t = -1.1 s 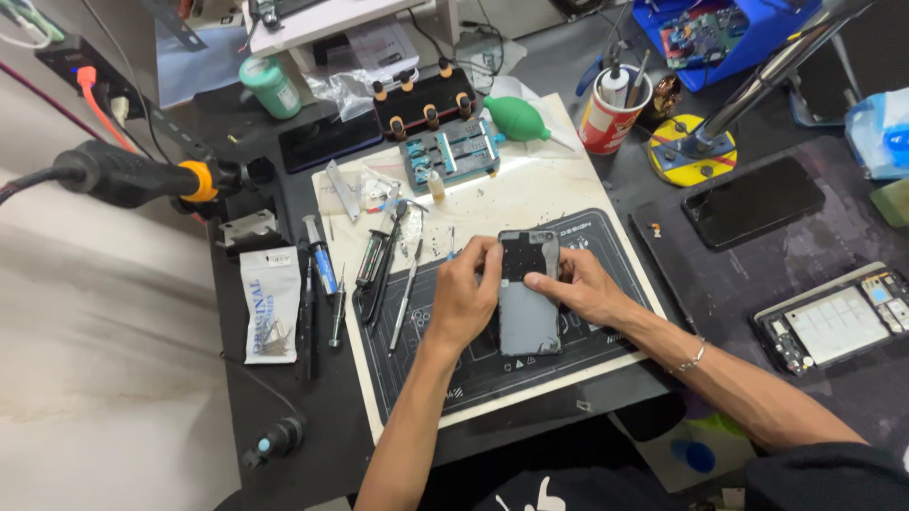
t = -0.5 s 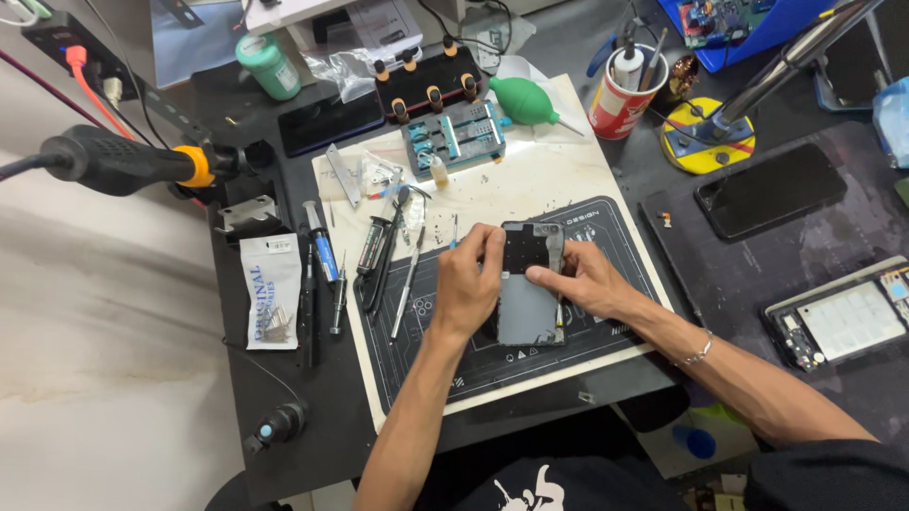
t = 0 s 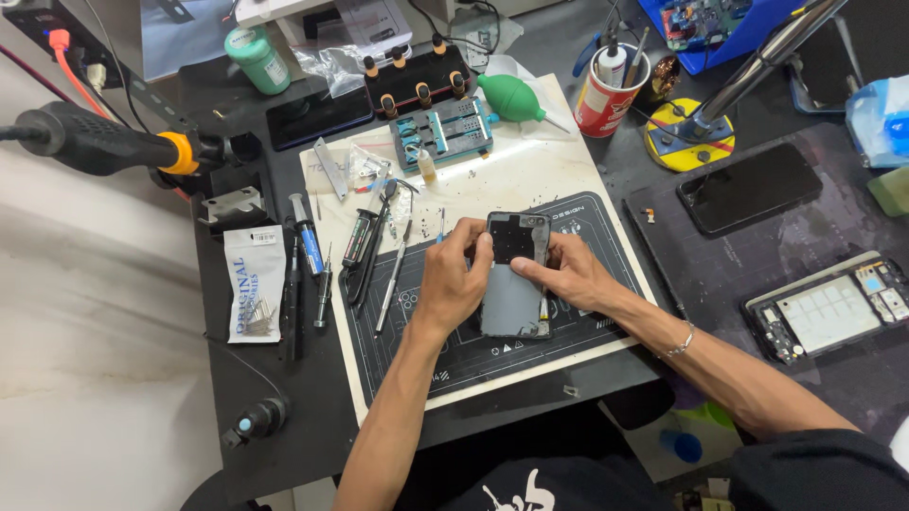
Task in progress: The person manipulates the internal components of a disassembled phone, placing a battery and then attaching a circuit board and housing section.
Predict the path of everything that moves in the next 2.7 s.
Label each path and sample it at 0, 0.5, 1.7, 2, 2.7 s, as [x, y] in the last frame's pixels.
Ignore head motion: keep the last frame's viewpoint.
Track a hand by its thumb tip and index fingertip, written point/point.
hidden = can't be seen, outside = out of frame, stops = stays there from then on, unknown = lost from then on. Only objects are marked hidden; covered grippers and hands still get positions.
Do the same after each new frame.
left hand: [488, 234]/[488, 230] [490, 248]/[491, 223] [489, 232]/[486, 238] [489, 228]/[491, 230] [483, 216]/[483, 226]

